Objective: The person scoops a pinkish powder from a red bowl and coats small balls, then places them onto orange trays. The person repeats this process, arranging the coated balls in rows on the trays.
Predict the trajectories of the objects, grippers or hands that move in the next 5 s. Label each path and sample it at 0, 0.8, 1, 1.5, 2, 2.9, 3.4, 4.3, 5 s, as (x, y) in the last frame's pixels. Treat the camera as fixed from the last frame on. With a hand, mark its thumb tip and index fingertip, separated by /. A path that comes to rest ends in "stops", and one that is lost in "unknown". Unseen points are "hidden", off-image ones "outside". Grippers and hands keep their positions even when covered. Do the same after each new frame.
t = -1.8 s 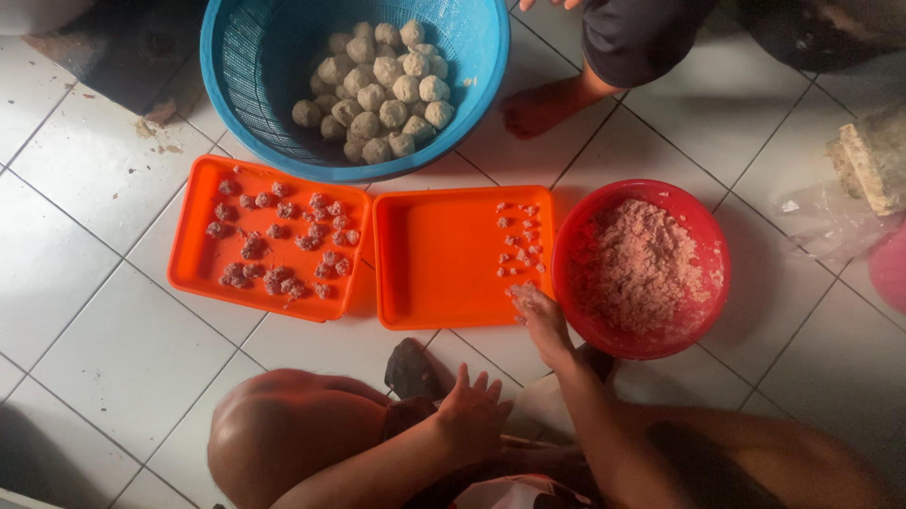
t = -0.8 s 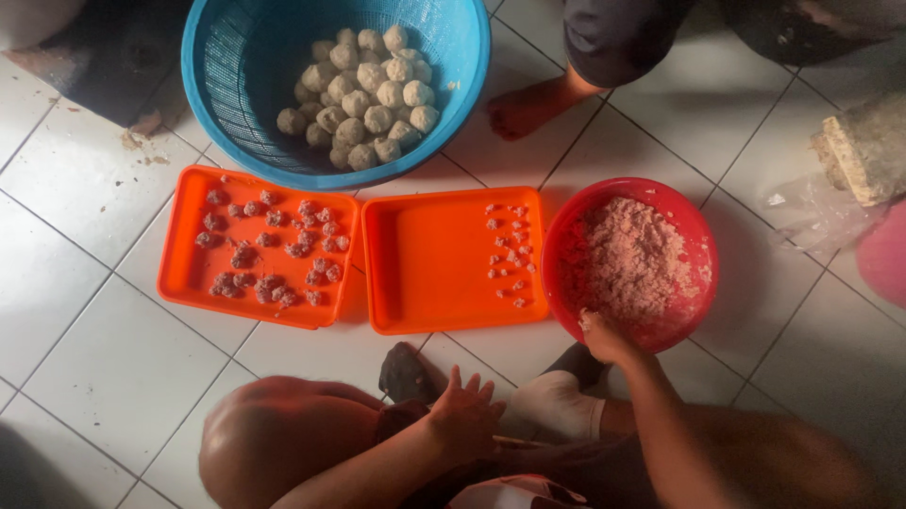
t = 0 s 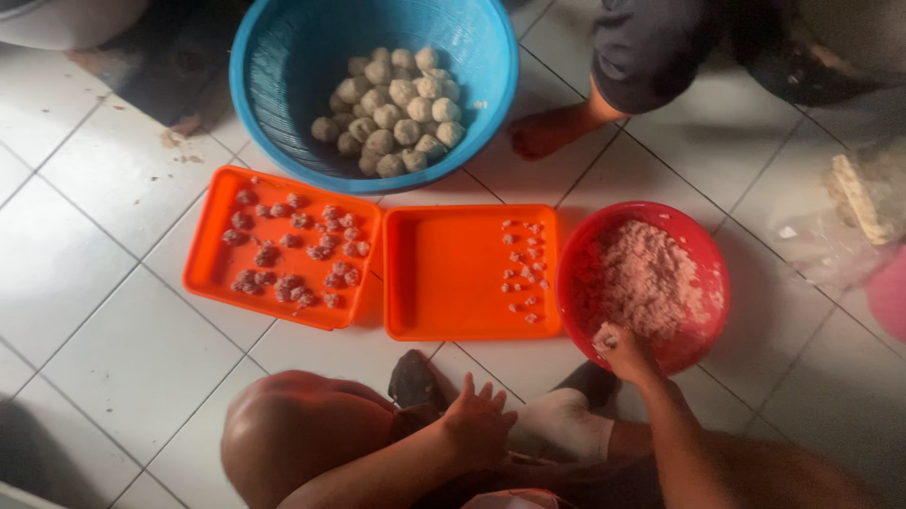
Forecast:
right hand: (599, 345)/(599, 342) (623, 335)/(617, 323) (623, 339)/(621, 333) (704, 276)/(709, 276) (641, 302)/(636, 301) (527, 319)/(525, 312) (600, 321)/(598, 321) (605, 345)/(611, 341) (646, 303)/(639, 305)

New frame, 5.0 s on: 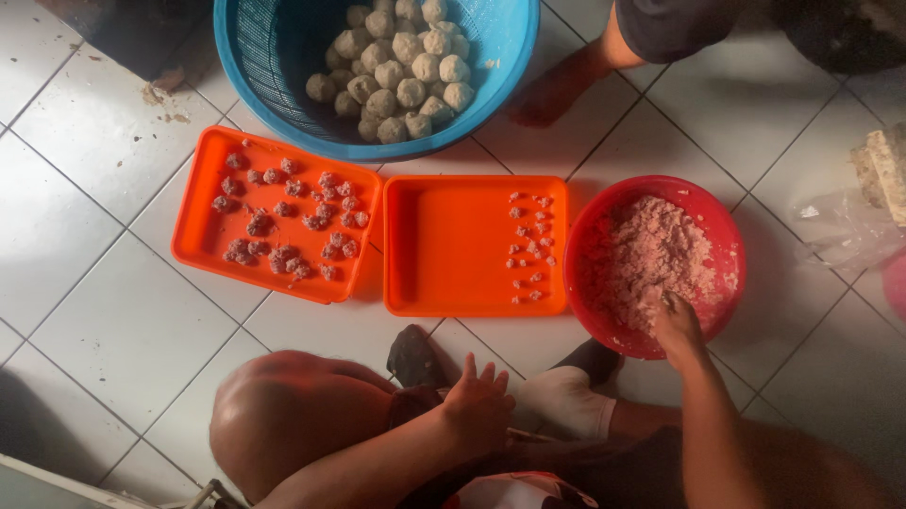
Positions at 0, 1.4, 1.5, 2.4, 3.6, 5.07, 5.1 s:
right hand: (656, 295)/(648, 296) (651, 307)/(647, 298) (650, 308)/(654, 306) (513, 303)/(509, 288) (622, 318)/(627, 313) (651, 306)/(660, 295) (653, 306)/(661, 292)

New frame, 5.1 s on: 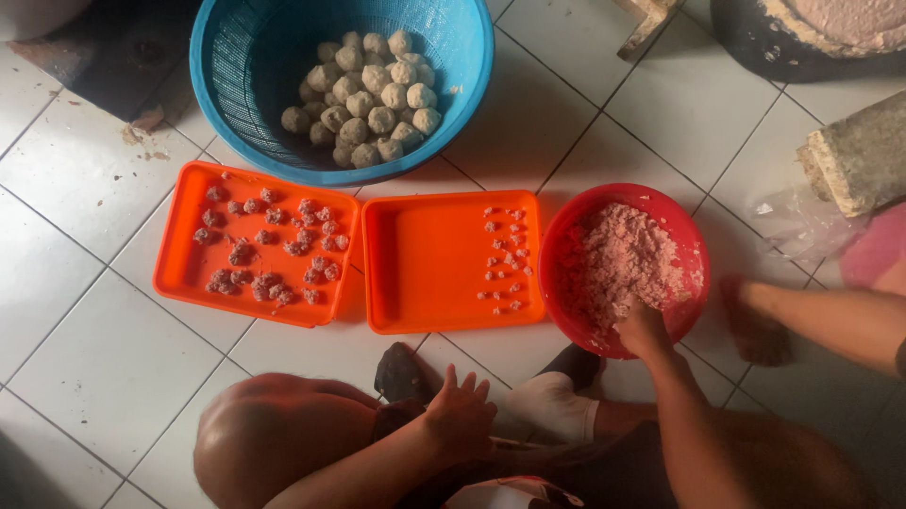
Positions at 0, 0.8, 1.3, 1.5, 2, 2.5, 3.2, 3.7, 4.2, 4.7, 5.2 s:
small pink mixture ball: hidden hidden (546, 288) (498, 271) (485, 241) stops
small pink mixture ball: hidden hidden hidden hidden hidden hidden hidden hidden hidden (516, 290) (478, 255)
right hand: (617, 307)/(623, 293) (614, 296)/(615, 296) (543, 282)/(534, 292) (500, 278)/(491, 265) (577, 280)/(575, 273) (598, 329)/(600, 327) (590, 315)/(580, 314) (616, 287)/(610, 282) (604, 269)/(592, 273) (507, 274)/(509, 279) (493, 262)/(485, 248)

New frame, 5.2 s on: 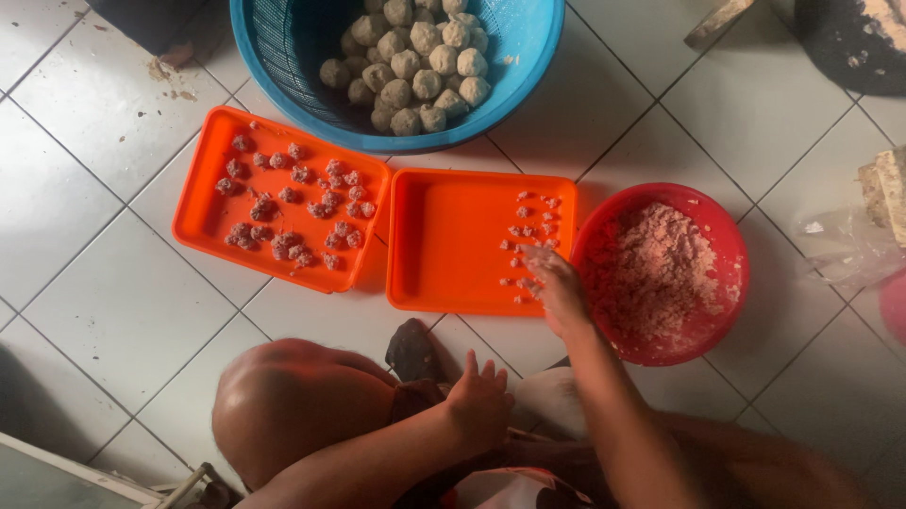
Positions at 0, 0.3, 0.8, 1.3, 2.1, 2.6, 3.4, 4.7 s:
left hand: (505, 440)/(502, 394) (501, 446)/(501, 398) (514, 448)/(510, 403) (511, 439)/(507, 394) (506, 425)/(501, 402) (514, 458)/(505, 413) stops
right hand: (535, 264)/(527, 248) (620, 292)/(619, 285) (621, 321)/(632, 314) (625, 325)/(625, 321) (621, 337)/(621, 334) (624, 348)/(622, 342) (645, 315)/(647, 320) (636, 300)/(623, 288)

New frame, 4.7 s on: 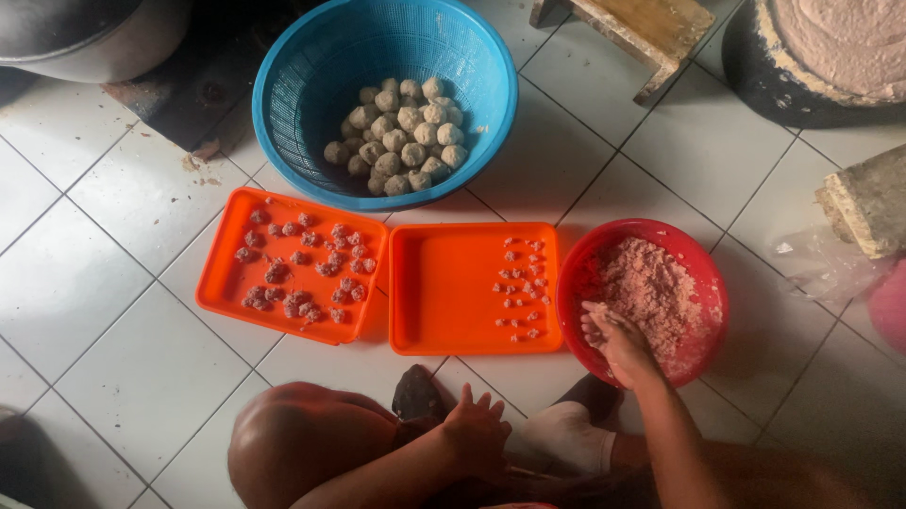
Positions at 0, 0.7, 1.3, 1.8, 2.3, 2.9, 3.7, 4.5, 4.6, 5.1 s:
small pink mixture ball: (590, 308) (497, 256) stops
left hand: (505, 474)/(498, 430) (496, 452)/(491, 410) (511, 455)/(504, 414) (508, 455)/(501, 416) (504, 461)/(498, 422) (496, 476)/(492, 433) (505, 459)/(502, 419) (508, 446)/(500, 408) (510, 446)/(502, 408) (508, 455)/(504, 413)
right hand: (599, 316)/(588, 308) (546, 248)/(532, 256) (597, 329)/(603, 330) (604, 342)/(604, 344) (609, 348)/(613, 348) (620, 371)/(619, 376) (627, 329)/(629, 319) (614, 338)/(610, 335) (614, 342)/(611, 338) (647, 316)/(651, 299)

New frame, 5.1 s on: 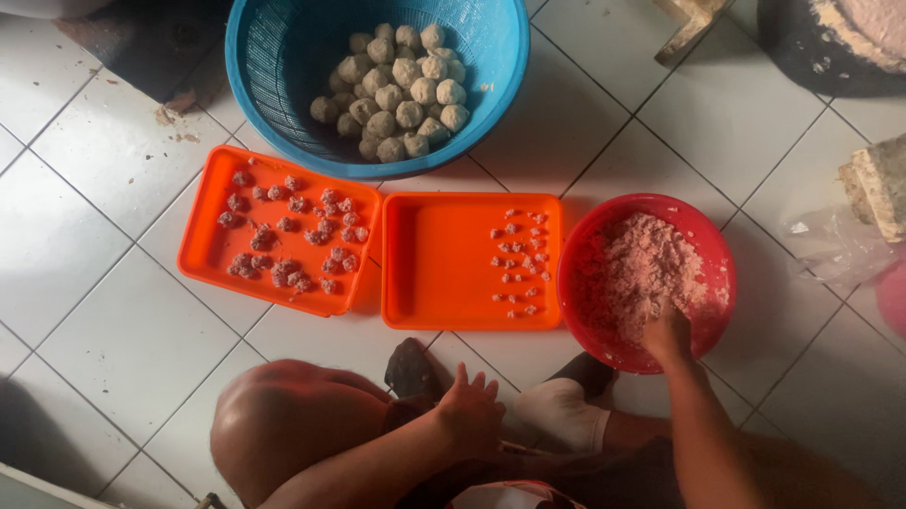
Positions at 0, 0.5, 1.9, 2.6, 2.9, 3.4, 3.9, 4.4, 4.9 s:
small pink mixture ball: hidden hidden hidden hidden hidden hidden hidden (515, 208) (483, 184)
left hand: (497, 451)/(494, 406) (500, 459)/(490, 411) (494, 444)/(487, 409) (496, 459)/(492, 414) (494, 456)/(492, 413) (492, 447)/(489, 408) (499, 440)/(498, 399) (494, 429)/(496, 391) (485, 412)/(489, 380)
right hand: (647, 308)/(652, 291) (608, 345)/(609, 345) (607, 337)/(610, 334) (629, 311)/(629, 304) (636, 306)/(636, 303) (636, 299)/(638, 309) (626, 270)/(618, 267) (524, 214)/(524, 206) (539, 195)/(535, 190)

